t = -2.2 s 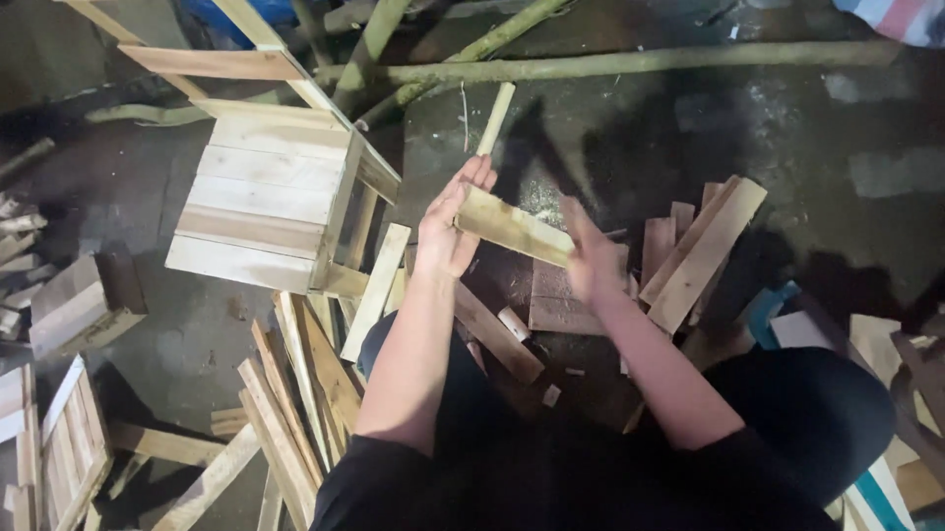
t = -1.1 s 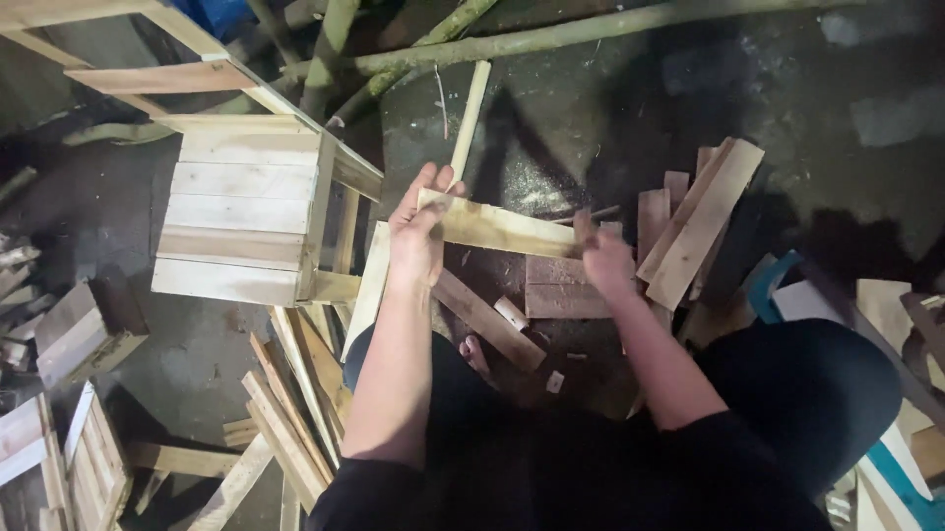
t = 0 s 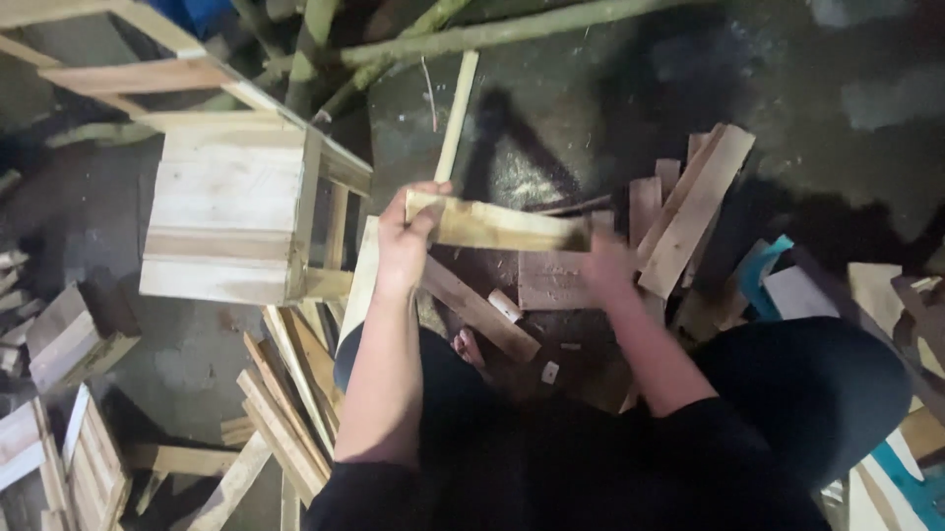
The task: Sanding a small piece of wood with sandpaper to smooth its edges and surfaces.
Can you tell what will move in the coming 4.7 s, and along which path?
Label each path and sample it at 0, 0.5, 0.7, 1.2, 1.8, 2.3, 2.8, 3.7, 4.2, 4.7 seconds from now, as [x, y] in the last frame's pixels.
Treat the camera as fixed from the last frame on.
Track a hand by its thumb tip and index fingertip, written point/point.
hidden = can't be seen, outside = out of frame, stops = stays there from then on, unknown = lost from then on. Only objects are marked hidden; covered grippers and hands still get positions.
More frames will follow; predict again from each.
reddish-brown sandpaper piece: [598, 236] [448, 236] [499, 233] [564, 245] [588, 245] [593, 212] [541, 219] [600, 237] [590, 230] [622, 230]
left hand: [435, 212]/[437, 188] [419, 201]/[421, 185] [415, 212]/[413, 195] [410, 219]/[408, 199] [427, 214]/[422, 175] [439, 217]/[436, 181] [445, 219]/[444, 187] [440, 220]/[441, 194] [454, 224]/[460, 200] [432, 215]/[435, 201]
right hand: [595, 250]/[596, 244] [479, 258]/[456, 223] [513, 262]/[498, 223] [563, 259]/[556, 243] [605, 251]/[602, 240] [594, 223]/[601, 206] [550, 224]/[539, 223] [610, 255]/[610, 230] [601, 245]/[587, 218] [629, 245]/[635, 227]

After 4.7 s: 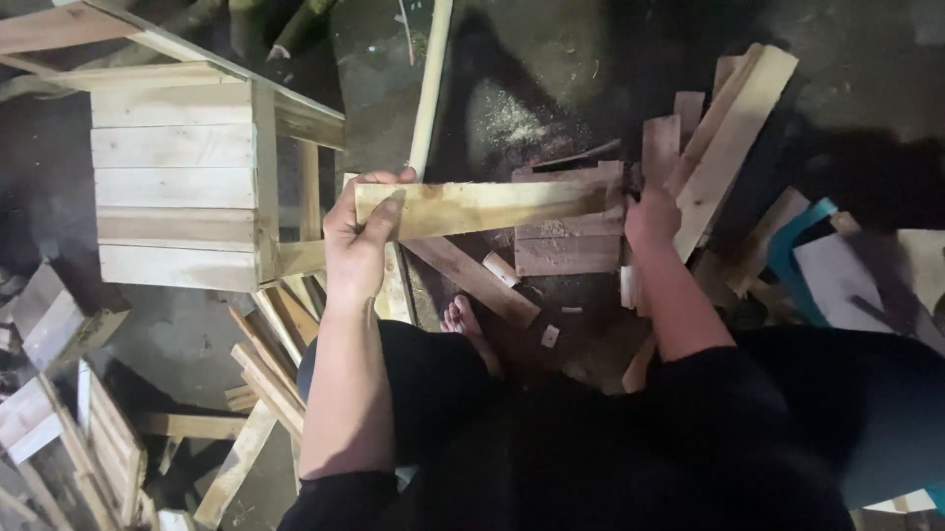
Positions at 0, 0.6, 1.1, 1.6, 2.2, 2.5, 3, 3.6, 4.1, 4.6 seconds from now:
thin pale wooden slat: [480, 205] [502, 205] [509, 206] [513, 187] [489, 178] [471, 193] [502, 192] [462, 201] [483, 193] [469, 186]
reddish-brown sandpaper piece: [635, 183] [552, 176] [627, 173] [562, 159] [577, 168] [598, 157] [435, 182] [610, 181] [423, 206] [490, 198]
left hand: [398, 197]/[401, 180] [425, 198]/[429, 172] [418, 215]/[391, 126] [424, 169]/[429, 171] [371, 166]/[384, 180] [380, 173]/[375, 202] [406, 194]/[411, 170] [384, 186]/[386, 158] [357, 161]/[399, 146] [355, 162]/[375, 152]
right hand: [642, 201]/[651, 179] [565, 210]/[555, 166] [623, 183]/[631, 158] [574, 194]/[559, 174] [586, 199]/[577, 169] [599, 189]/[608, 146] [472, 215]/[427, 170] [610, 202]/[611, 170] [449, 235]/[417, 199] [508, 219]/[494, 185]

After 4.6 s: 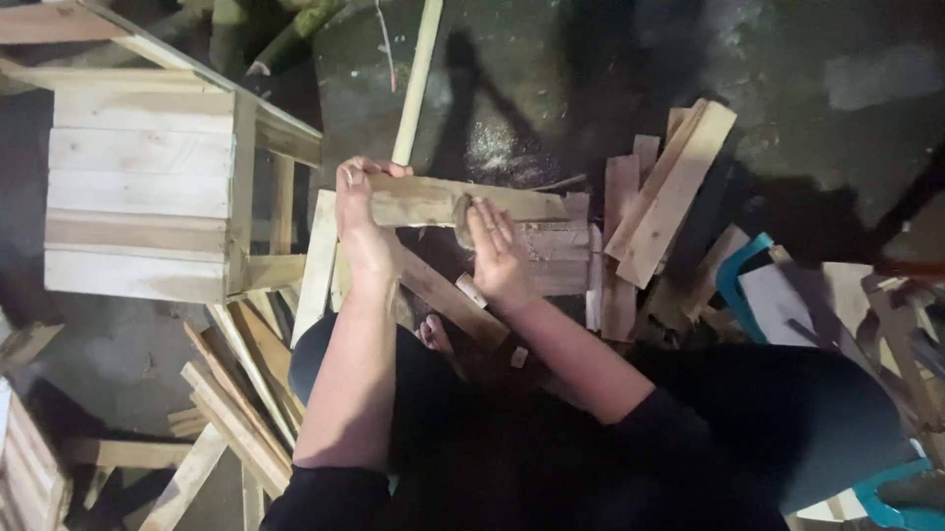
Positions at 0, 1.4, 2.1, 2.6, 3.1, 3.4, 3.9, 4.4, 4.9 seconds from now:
thin pale wooden slat: [458, 204] [441, 231] [462, 194] [452, 212] [442, 215] [448, 213] [434, 215] [429, 215] [420, 193]
reddish-brown sandpaper piece: [468, 220] [513, 228] [478, 166] [571, 206] [515, 173] [569, 205] [477, 184] [578, 212] [462, 202]
left hand: [354, 174]/[372, 167] [359, 189]/[375, 171] [461, 200]/[465, 180] [441, 180]/[440, 165] [434, 192]/[427, 164] [440, 192]/[436, 168] [425, 197]/[419, 167] [403, 194]/[399, 179] [374, 158]/[407, 137]
right hand: [484, 240]/[473, 207] [515, 267]/[519, 257] [497, 222]/[467, 156] [572, 226]/[571, 190] [515, 198]/[503, 155] [570, 195]/[575, 171] [493, 216]/[460, 160] [583, 244]/[578, 232] [478, 240]/[452, 205]

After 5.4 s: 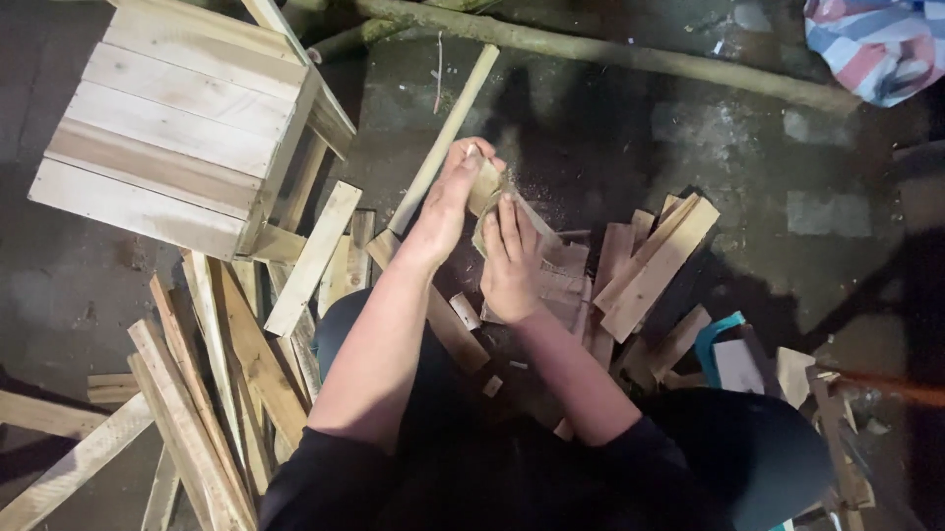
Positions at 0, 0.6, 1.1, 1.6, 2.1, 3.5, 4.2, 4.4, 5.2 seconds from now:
thin pale wooden slat: [509, 204] [508, 205] [520, 222] [533, 228] [541, 231] [544, 231] [534, 236] [535, 233] [544, 236]
reddish-brown sandpaper piece: [492, 224] [546, 259] [583, 283] [555, 250] [534, 248] [542, 236] [561, 226] [561, 237] [559, 271]
left hand: [474, 158]/[494, 152] [458, 149]/[481, 144] [468, 183]/[477, 169] [479, 196]/[492, 182] [492, 194]/[505, 185] [490, 191]/[505, 183] [490, 201]/[506, 191] [492, 196]/[506, 188] [478, 187]/[488, 176]
right hand: [489, 243]/[484, 213] [536, 298]/[546, 258] [580, 291]/[597, 275] [542, 265]/[546, 257] [523, 270]/[524, 245] [534, 256]/[534, 228] [563, 246]/[568, 226] [541, 254]/[553, 221] [550, 294]/[556, 270]

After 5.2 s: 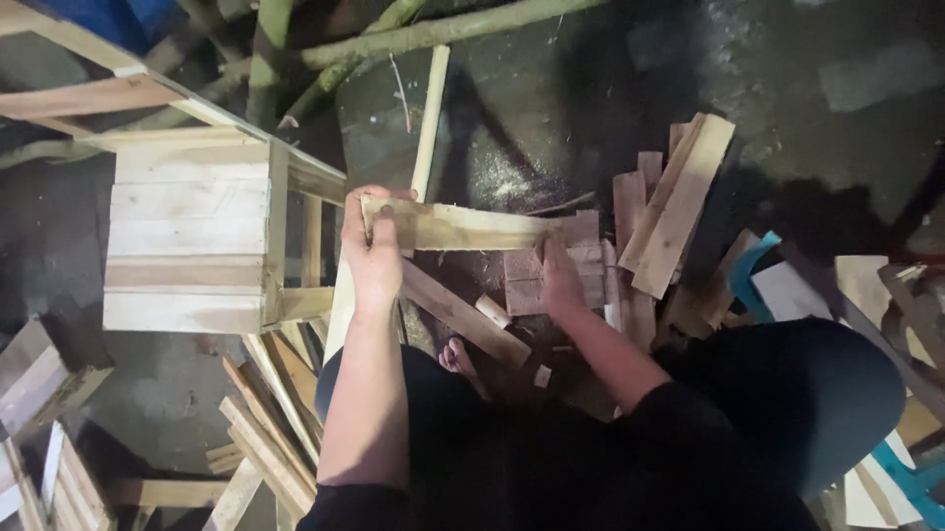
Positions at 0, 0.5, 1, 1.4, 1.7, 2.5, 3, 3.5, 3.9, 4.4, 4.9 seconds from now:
thin pale wooden slat: [470, 229] [463, 217] [464, 221] [460, 225] [458, 225] [467, 235] [457, 231] [474, 226] [503, 226] [465, 223] [503, 217]
reddish-brown sandpaper piece: [548, 242] [474, 227] [550, 232] [560, 238] [555, 241] [464, 272] [566, 250] [548, 226] [418, 203] [561, 207] [431, 205]
left hand: [386, 207]/[389, 194] [385, 200]/[387, 183] [377, 205]/[378, 188] [377, 207]/[377, 193] [382, 207]/[384, 196] [398, 218]/[380, 194] [371, 198]/[375, 191] [425, 211]/[417, 217] [411, 215]/[412, 215] [391, 212]/[395, 214] [401, 217]/[401, 212]
right hand: [547, 267]/[544, 242] [486, 261]/[469, 223] [547, 265]/[552, 243] [550, 261]/[563, 239] [546, 259]/[550, 268] [473, 294]/[462, 273] [557, 267]/[568, 226] [540, 256]/[540, 215] [454, 230]/[414, 182] [561, 242]/[565, 202] [458, 239]/[431, 193]

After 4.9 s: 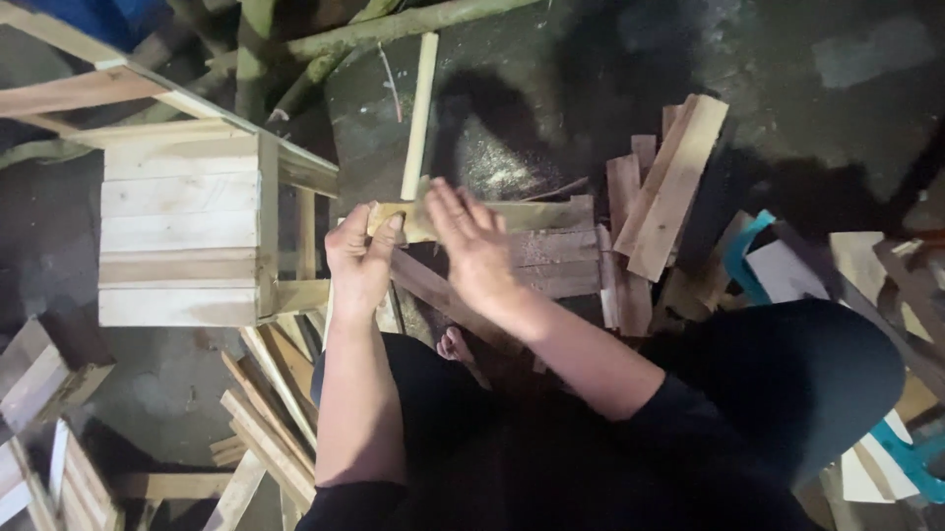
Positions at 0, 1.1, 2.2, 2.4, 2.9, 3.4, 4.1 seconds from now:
thin pale wooden slat: [499, 218] [477, 216] [489, 218] [484, 219] [501, 207] [488, 224] [481, 231]
reddish-brown sandpaper piece: [428, 208] [548, 214] [516, 233] [563, 238] [585, 238] [582, 213] [552, 229]
left hand: [397, 223]/[397, 217] [395, 220]/[392, 194] [390, 203]/[397, 192] [382, 205]/[388, 194] [399, 187]/[408, 189] [371, 183]/[392, 204] [380, 193]/[390, 225]
right hand: [457, 240]/[427, 196] [545, 241]/[549, 209] [527, 276]/[523, 222] [553, 262]/[561, 237] [592, 238]/[584, 232] [588, 221]/[590, 199] [560, 243]/[555, 228]

